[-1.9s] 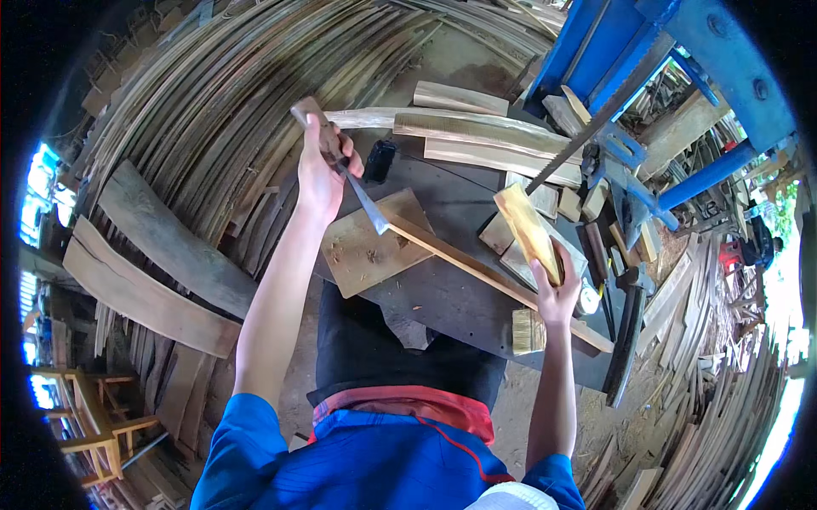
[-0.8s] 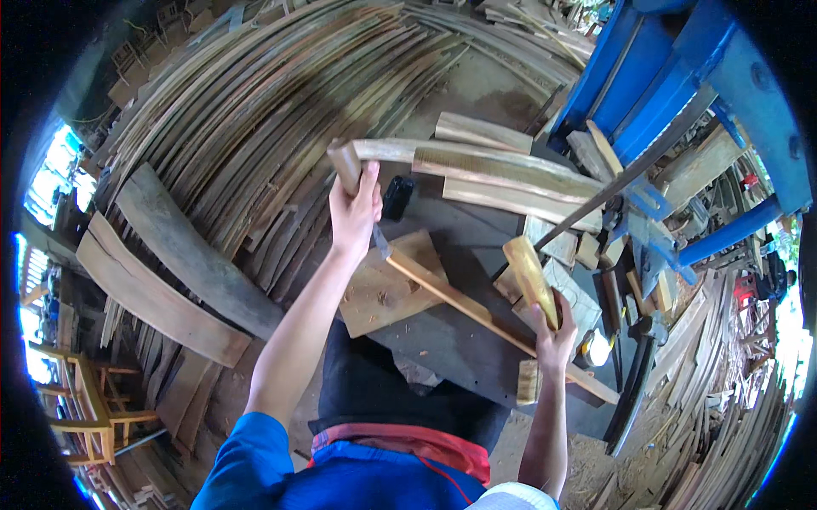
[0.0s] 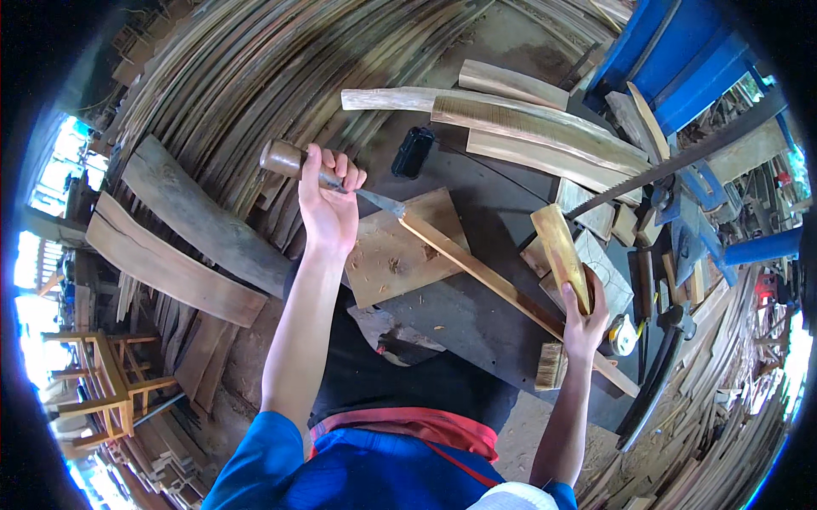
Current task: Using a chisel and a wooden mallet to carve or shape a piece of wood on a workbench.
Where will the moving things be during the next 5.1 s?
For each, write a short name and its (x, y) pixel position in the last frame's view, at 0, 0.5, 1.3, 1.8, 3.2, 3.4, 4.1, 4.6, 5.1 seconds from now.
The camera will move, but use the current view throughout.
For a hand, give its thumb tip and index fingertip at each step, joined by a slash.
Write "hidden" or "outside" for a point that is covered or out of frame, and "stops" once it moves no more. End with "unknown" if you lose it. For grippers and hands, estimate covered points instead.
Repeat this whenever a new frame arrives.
wooden-handled chisel: (332, 180) (369, 147) (387, 132) (393, 145) (419, 131) (412, 139) (403, 153) (415, 147) (418, 151)
yellow wooden block mallet: (562, 256) (562, 255) (561, 254) (557, 257) (555, 255) (560, 245) (538, 180) (539, 58) (630, 34)
long narrow wooden strip: (518, 298) (515, 297) (520, 298) (524, 308) (522, 301) (523, 300) (456, 338) stops
left hand: (308, 148)/(327, 167) (373, 110)/(378, 131) (408, 99)/(401, 117) (432, 132)/(424, 135) (454, 137)/(426, 153) (448, 141)/(419, 161) (434, 155)/(411, 178) (441, 158)/(425, 174) (442, 161)/(425, 178)
right hand: (569, 283)/(582, 267) (568, 280)/(580, 265) (568, 279)/(581, 265) (563, 283)/(578, 269) (561, 282)/(585, 265) (564, 275)/(587, 255) (559, 232)/(605, 182) (518, 122)/(566, 100) (541, 101)/(582, 109)

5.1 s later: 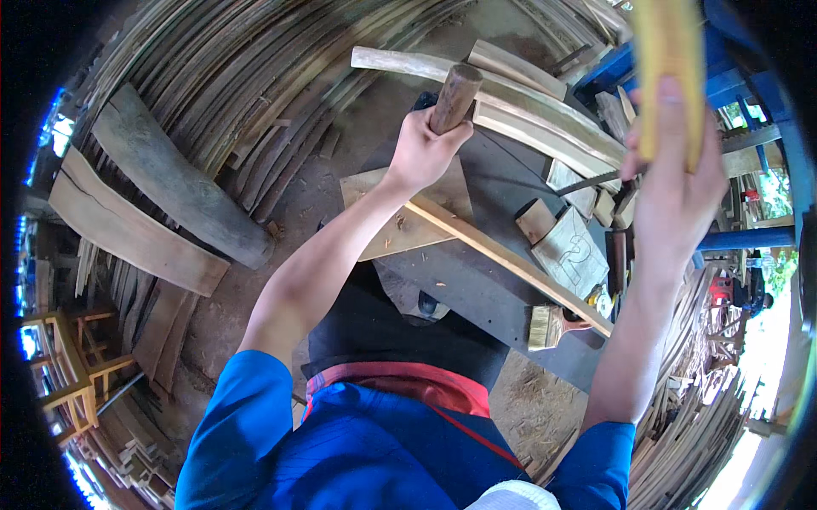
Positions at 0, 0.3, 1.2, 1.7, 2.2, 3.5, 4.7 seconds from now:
wooden-handled chisel: (446, 115) (449, 118) (456, 140) (449, 130) (429, 125) (421, 118) (452, 117)
yellow wooden block mallet: (669, 74) (688, 76) (525, 114) (653, 69) (531, 96) (494, 179) (514, 177)
left hand: (467, 127)/(448, 140) (469, 134)/(450, 143) (472, 144)/(457, 150) (463, 146)/(450, 148) (450, 132)/(431, 147) (446, 126)/(426, 144) (468, 128)/(448, 136)
right hand: (605, 99)/(615, 110) (687, 72)/(658, 69) (538, 160)/(578, 128) (656, 92)/(643, 99) (558, 129)/(561, 126) (491, 209)/(510, 196) (512, 199)/(512, 195)

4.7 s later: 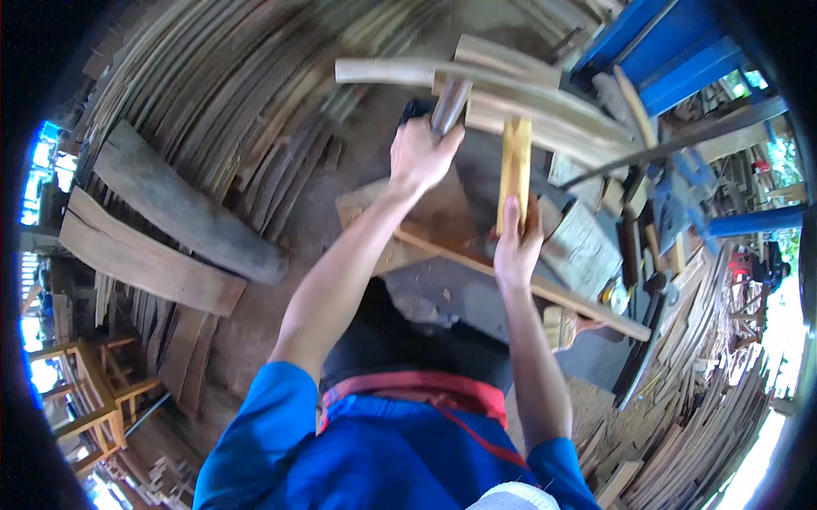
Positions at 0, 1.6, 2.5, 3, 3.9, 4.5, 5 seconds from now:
wooden-handled chisel: (443, 121) (327, 212) (353, 211) (408, 156) (345, 177) (388, 201) (406, 202)
yellow wooden block mallet: (514, 176) (497, 182) (496, 187) (500, 187) (493, 186) (492, 187) (517, 162)
long narrow wooden strip: (523, 278) (516, 280) (532, 289) (531, 287) (518, 280) (534, 289) (547, 295)
left hand: (460, 132)/(442, 141) (351, 198)/(346, 210) (389, 211)/(369, 213) (436, 163)/(424, 179) (383, 172)/(371, 186) (424, 198)/(409, 203) (434, 207)/(420, 196)
right hand: (513, 200)/(514, 195) (501, 208)/(508, 199) (501, 213)/(507, 202) (503, 213)/(508, 203) (499, 209)/(505, 201) (501, 211)/(502, 201) (522, 207)/(541, 174)

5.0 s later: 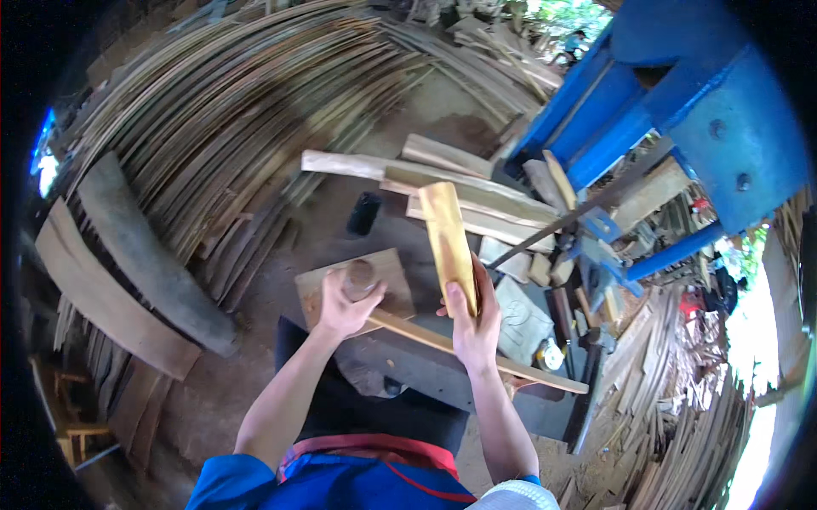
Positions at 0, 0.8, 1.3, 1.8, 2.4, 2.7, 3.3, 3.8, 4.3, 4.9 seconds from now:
wooden-handled chisel: (357, 282) (348, 282) (342, 283) (292, 320) (272, 285) (292, 251) (300, 250) (316, 241) (283, 308) (285, 319)
yellow wooden block mallet: (449, 247) (368, 253) (386, 249) (437, 291) (443, 293) (441, 291) (441, 289) (445, 288) (448, 286) (440, 284)
long narrow wooden strip: (479, 356) (479, 356) (479, 356) (458, 354) (454, 350) stops
left hand: (381, 287)/(370, 277) (368, 290)/(366, 269) (367, 278)/(364, 270) (316, 314)/(315, 320) (263, 253)/(271, 281) (294, 214)/(290, 242) (307, 222)/(312, 253) (346, 233)/(337, 251) (283, 290)/(298, 304) (294, 309)/(310, 319)
right hand: (452, 284)/(470, 257) (397, 350)/(446, 290) (413, 340)/(458, 297) (432, 317)/(439, 307) (444, 313)/(447, 305) (441, 309)/(446, 301) (442, 309)/(445, 303) (446, 307)/(447, 304) (452, 304)/(454, 299) (439, 304)/(449, 297)

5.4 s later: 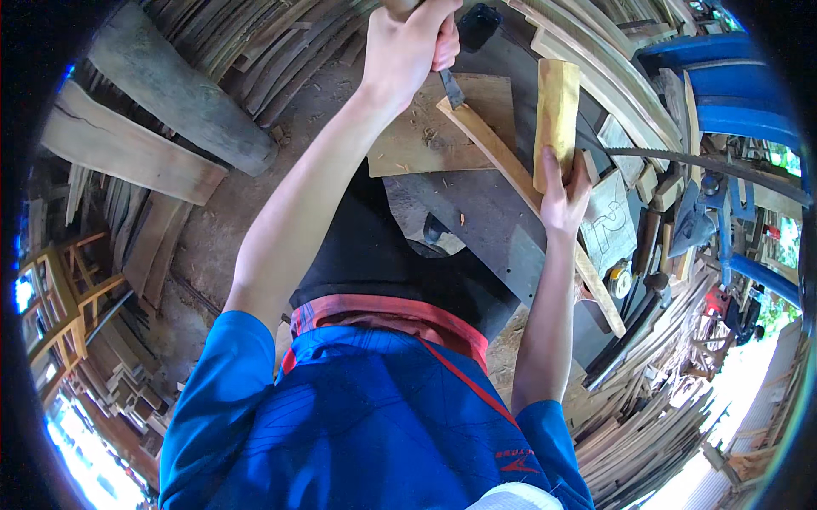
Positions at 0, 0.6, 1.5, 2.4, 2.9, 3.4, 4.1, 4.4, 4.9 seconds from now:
wooden-handled chisel: (425, 34) (482, 26) (511, 14) (511, 17) (484, 13) (478, 14) (484, 14) stops
left hand: outside/(435, 27) (527, 8)/(507, 28) (545, 16)/(520, 40) (548, 25)/(520, 46) (524, 15)/(507, 34) (522, 18)/(511, 30) (527, 26)/(505, 51) (527, 28)/(500, 54) (523, 22)/(500, 51)

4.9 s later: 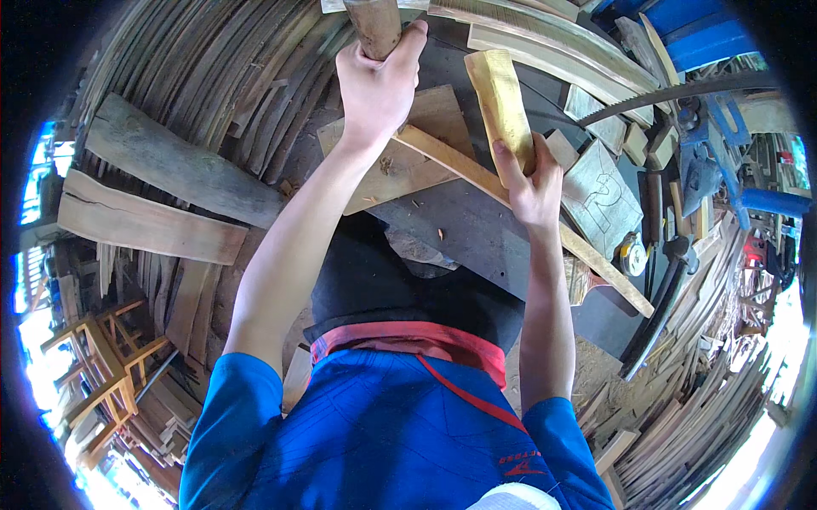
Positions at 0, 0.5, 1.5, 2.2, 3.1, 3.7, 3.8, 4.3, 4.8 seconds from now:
wooden-handled chisel: (378, 36) (378, 40) (361, 53) (368, 50) (381, 60) (413, 48) (414, 47) (407, 44) (362, 67)
yellow wooden block mallet: (500, 115) (502, 116) (501, 116) (502, 117) (507, 110) outside outside (686, 27) (587, 77)
long narrow wooden strip: (531, 207) (531, 208) (529, 206) (532, 207) (542, 217) (562, 239) stops
left hand: (421, 30)/(410, 66) (424, 36)/(406, 70) (407, 36)/(394, 70) (413, 40)/(407, 74) (421, 54)/(410, 84) (447, 56)/(433, 80) (451, 51)/(440, 71) (442, 51)/(419, 77) (408, 58)/(391, 82)
right hand: (500, 146)/(513, 143) (501, 145)/(513, 143) (501, 145)/(514, 144) (501, 146)/(514, 146) (501, 147)/(519, 142) (645, 2)/(639, 0) (515, 49)/(556, 41) unknown

